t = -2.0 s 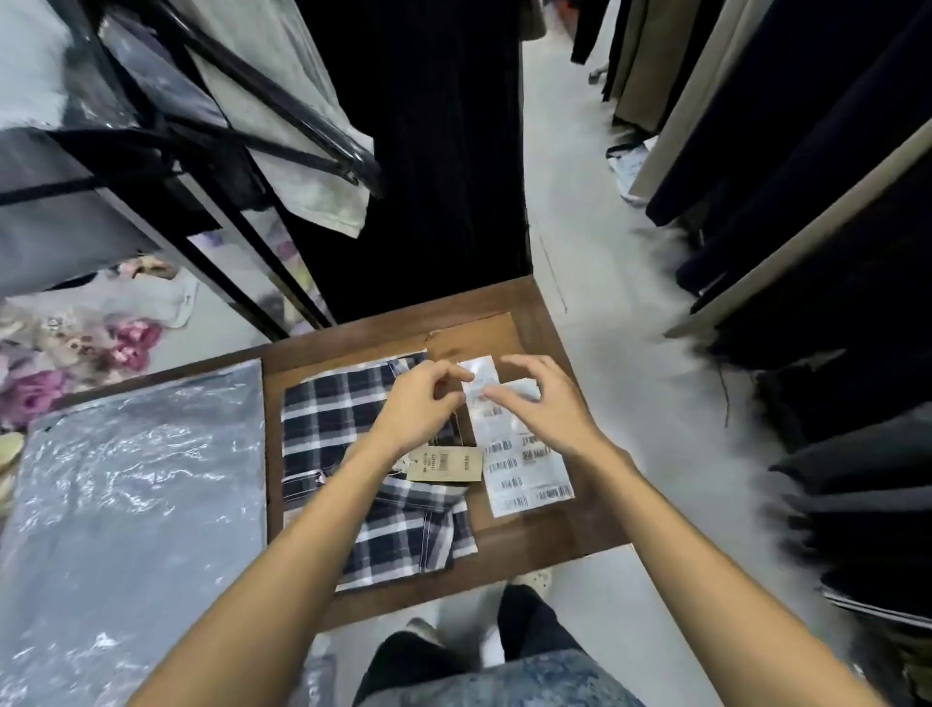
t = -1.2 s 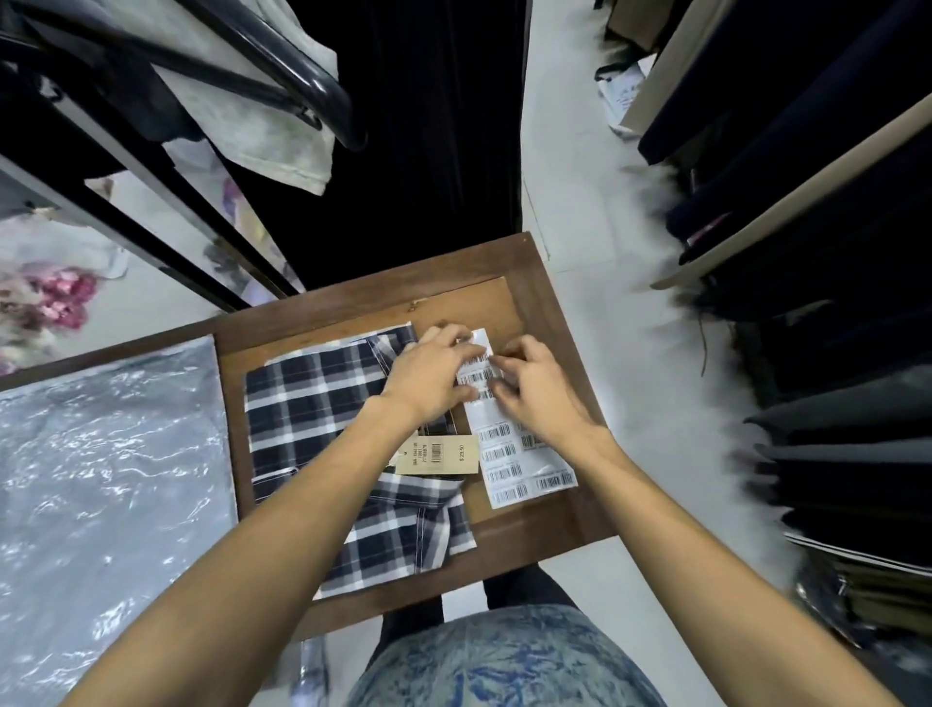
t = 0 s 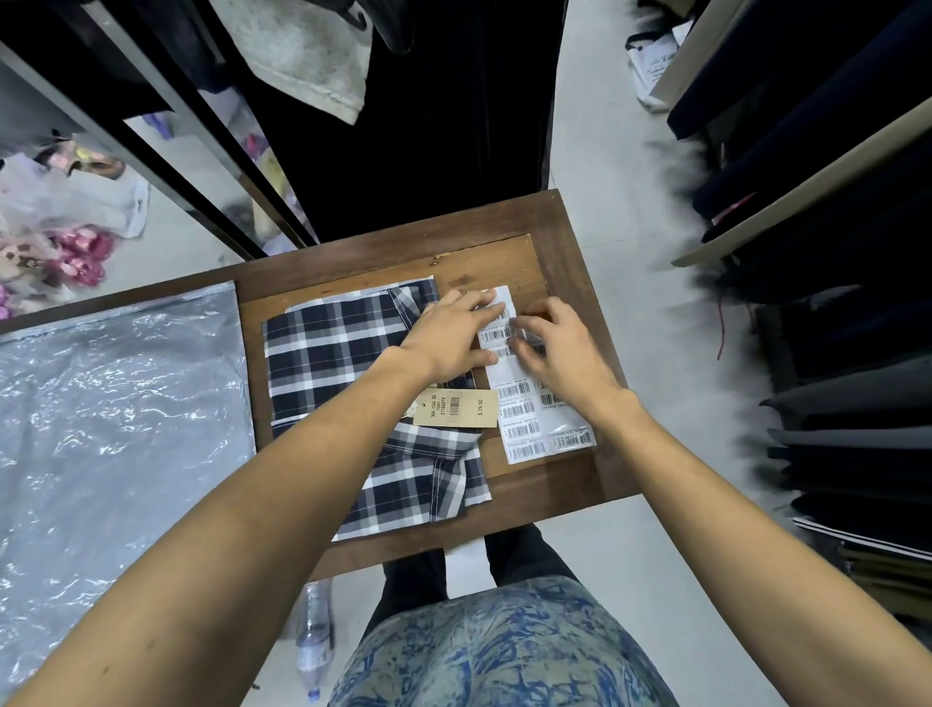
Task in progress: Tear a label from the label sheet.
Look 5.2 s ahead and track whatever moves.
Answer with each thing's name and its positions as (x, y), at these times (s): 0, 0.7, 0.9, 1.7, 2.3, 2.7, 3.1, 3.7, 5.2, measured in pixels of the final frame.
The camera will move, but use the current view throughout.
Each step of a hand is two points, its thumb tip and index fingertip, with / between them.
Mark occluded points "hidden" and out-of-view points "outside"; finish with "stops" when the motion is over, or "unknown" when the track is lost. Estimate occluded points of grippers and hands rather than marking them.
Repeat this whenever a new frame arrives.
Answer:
left hand: (495, 356)/(499, 298) (495, 357)/(496, 297) (495, 356)/(496, 298) (496, 356)/(505, 300) (498, 357)/(513, 301) (498, 356)/(512, 301) (498, 355)/(512, 300) (498, 356)/(513, 300) (489, 375)/(504, 275)
right hand: (517, 343)/(517, 327) (519, 341)/(517, 323) (522, 339)/(520, 327) (531, 321)/(530, 323) (531, 332)/(527, 328) (511, 327)/(521, 326) (511, 326)/(522, 325) (507, 331)/(522, 321) (487, 345)/(487, 346)

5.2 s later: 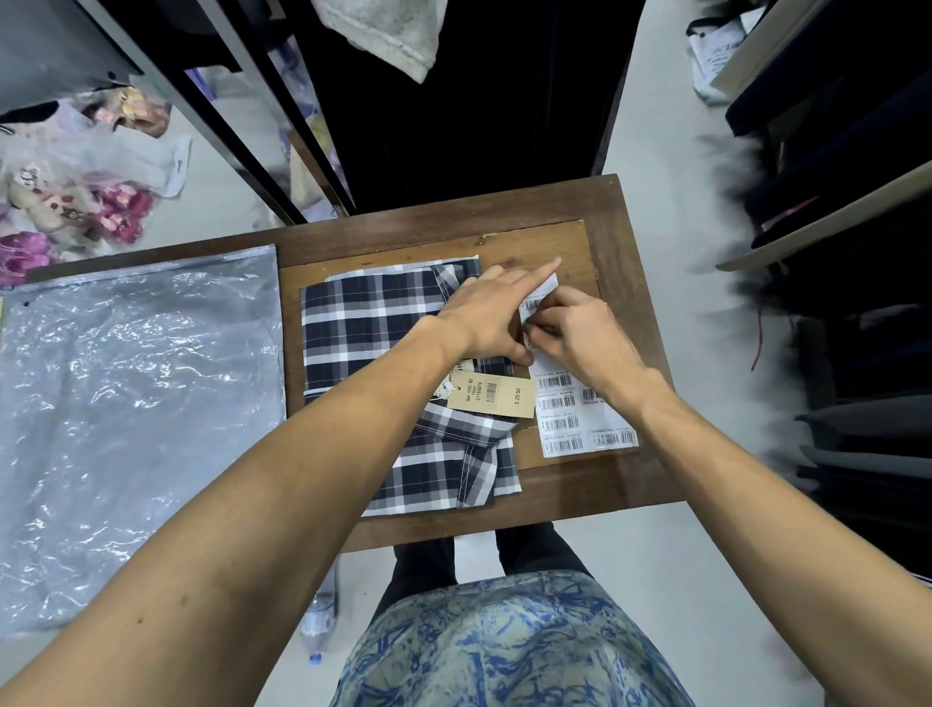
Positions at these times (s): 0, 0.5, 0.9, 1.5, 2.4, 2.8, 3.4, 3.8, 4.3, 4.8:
small white barcode label: (532, 319) (530, 323) (530, 324) (529, 324) (541, 319) (550, 316) (561, 316) (574, 302) (575, 259) (534, 269)
left hand: (529, 364)/(554, 260) (529, 363)/(550, 261) (529, 363)/(548, 260) (530, 364)/(548, 261) (529, 363)/(547, 263) (529, 363)/(544, 278) (532, 364)/(547, 280) (530, 363)/(550, 278) (540, 329)/(542, 276) (531, 263)/(532, 289)
right hand: (529, 332)/(529, 333) (530, 332)/(534, 331) (530, 332)/(538, 333) (532, 330)/(541, 328) (547, 313)/(550, 317) (565, 308)/(564, 308) (578, 311)/(579, 314) (601, 289)/(598, 296) (602, 254)/(594, 258) (537, 281)/(536, 275)

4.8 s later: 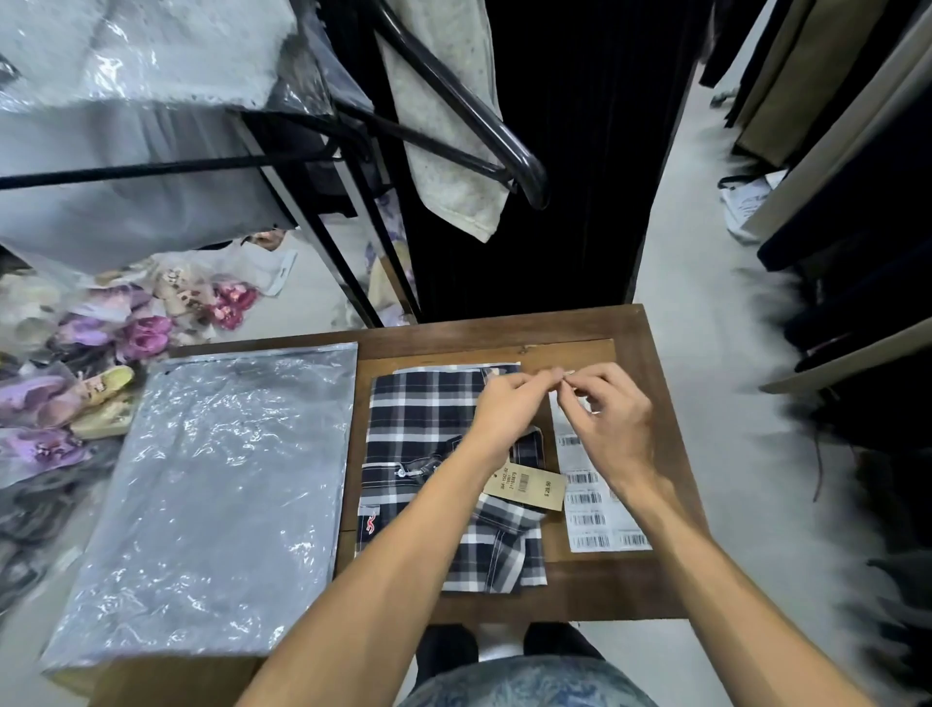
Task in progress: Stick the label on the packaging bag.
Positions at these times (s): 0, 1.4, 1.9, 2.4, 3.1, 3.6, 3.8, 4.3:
small white barcode label: (564, 376) (315, 369) (92, 330) (10, 334) (138, 376) (163, 372) (165, 374) (179, 380)
left hand: (561, 372)/(562, 392) (296, 370)/(281, 405) (62, 332)/(72, 341) outside (121, 376)/(125, 392) (148, 372)/(146, 382) (150, 375)/(150, 383) (161, 380)/(169, 386)
right hand: (566, 387)/(566, 381) (329, 367)/(328, 383) (107, 329)/(111, 330) (32, 335)/(35, 337) (148, 374)/(156, 376) (173, 366)/(183, 366) (179, 368)/(186, 372) (190, 374)/(196, 381)

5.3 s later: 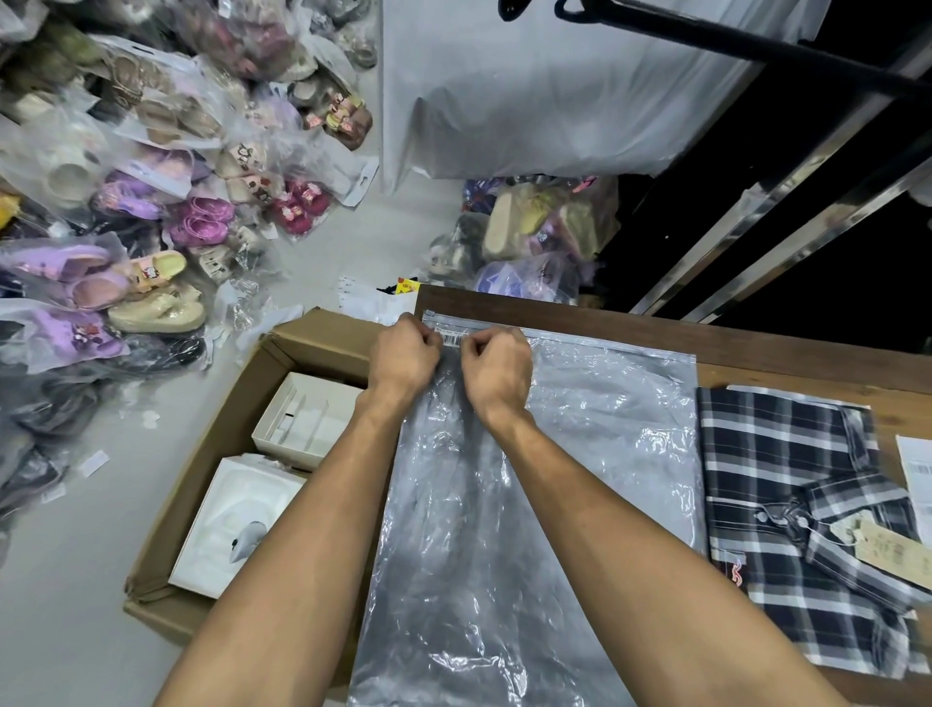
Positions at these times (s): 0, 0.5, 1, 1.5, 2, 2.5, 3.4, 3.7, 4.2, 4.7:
left hand: (430, 335)/(427, 346) (427, 341)/(421, 357) (437, 337)/(439, 332) (441, 333)/(442, 317) (442, 333)/(440, 318) (432, 335)/(434, 316) (432, 345)/(441, 323) (433, 347)/(441, 324) (438, 363)/(441, 322) (439, 365)/(442, 323)
right hand: (471, 337)/(466, 343) (468, 337)/(487, 334) (469, 338)/(484, 336) (473, 337)/(456, 311) (464, 333)/(432, 320) (500, 342)/(470, 333) (500, 353)/(474, 341) (501, 350)/(475, 343) (483, 366)/(472, 347) (455, 354)/(439, 317)

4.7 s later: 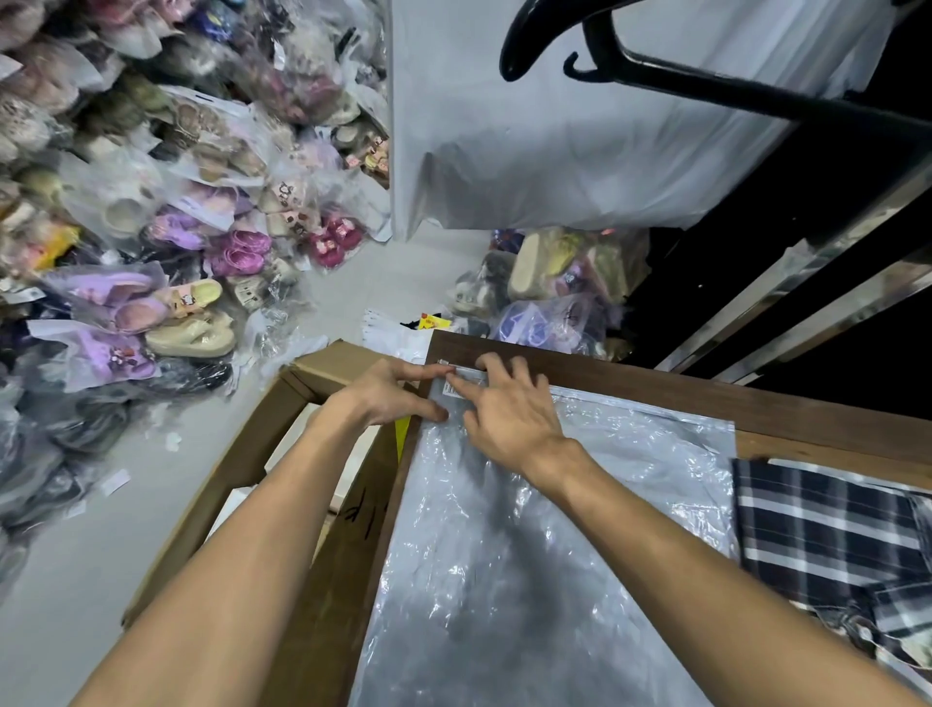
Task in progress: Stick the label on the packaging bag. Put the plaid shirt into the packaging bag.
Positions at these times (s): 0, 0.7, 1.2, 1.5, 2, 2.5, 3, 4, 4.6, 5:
small white barcode label: (457, 389) (469, 400) outside stops
grey plastic packaging bag: (553, 568) (553, 568) (553, 568) (550, 576) (540, 580) (503, 558) (514, 507) (514, 533) (530, 539) (541, 556)
folded plaid shirt: (845, 583) (845, 583) (845, 583) (845, 583) (815, 602) (790, 591) (792, 597) (787, 613) (806, 616) (780, 583)
left hand: (447, 417)/(453, 371) (446, 420)/(459, 373) (460, 408)/(458, 372) (537, 434)/(523, 401) (697, 585)/(657, 484) (615, 658)/(659, 554) (533, 643)/(647, 625) (703, 592)/(701, 607) (693, 592)/(698, 601) (693, 602)/(699, 606)
right hand: (464, 406)/(450, 365) (465, 424)/(442, 395) (552, 471)/(537, 430) (637, 555)/(613, 505) (809, 639)/(784, 566) outside/(814, 599) outside/(801, 592) outside/(727, 674) (812, 664)/(788, 636) (740, 577)/(726, 562)

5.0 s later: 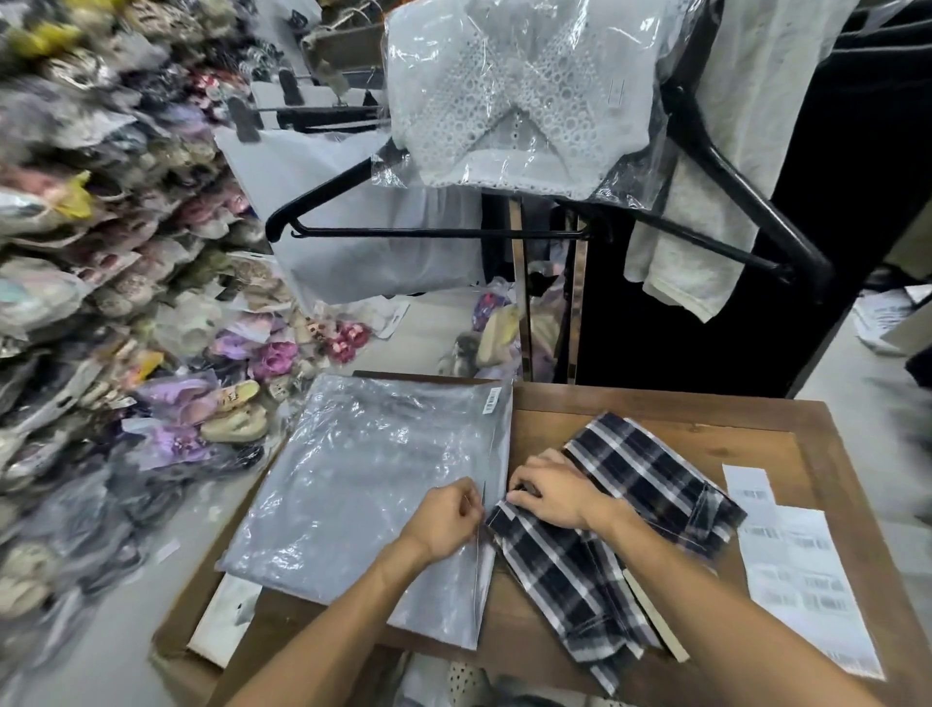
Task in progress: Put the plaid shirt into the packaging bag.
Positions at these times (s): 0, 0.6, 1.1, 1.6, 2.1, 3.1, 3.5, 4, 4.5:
grey plastic packaging bag: (386, 496) (379, 500) (387, 499) (395, 501) (396, 501) (393, 497) (394, 494) (393, 495) (405, 499)
folded plaid shirt: (612, 536) (607, 539) (610, 534) (618, 528) (599, 527) (579, 532) (563, 526) (560, 533) (541, 531)
left hand: (471, 510)/(475, 513) (470, 512)/(469, 512) (475, 515)/(478, 518) (484, 512)/(487, 516) (487, 512)/(487, 513) (503, 521)/(507, 529) (511, 518)/(512, 526) (517, 498)/(510, 524) (529, 515)/(516, 530)
right hand: (507, 494)/(515, 494) (504, 463)/(513, 461) (505, 558)/(527, 555) (523, 504)/(540, 513) (491, 508)/(495, 502) (593, 520)/(607, 483) (620, 504)/(672, 498) (620, 515)/(619, 504) (639, 492)/(648, 495)

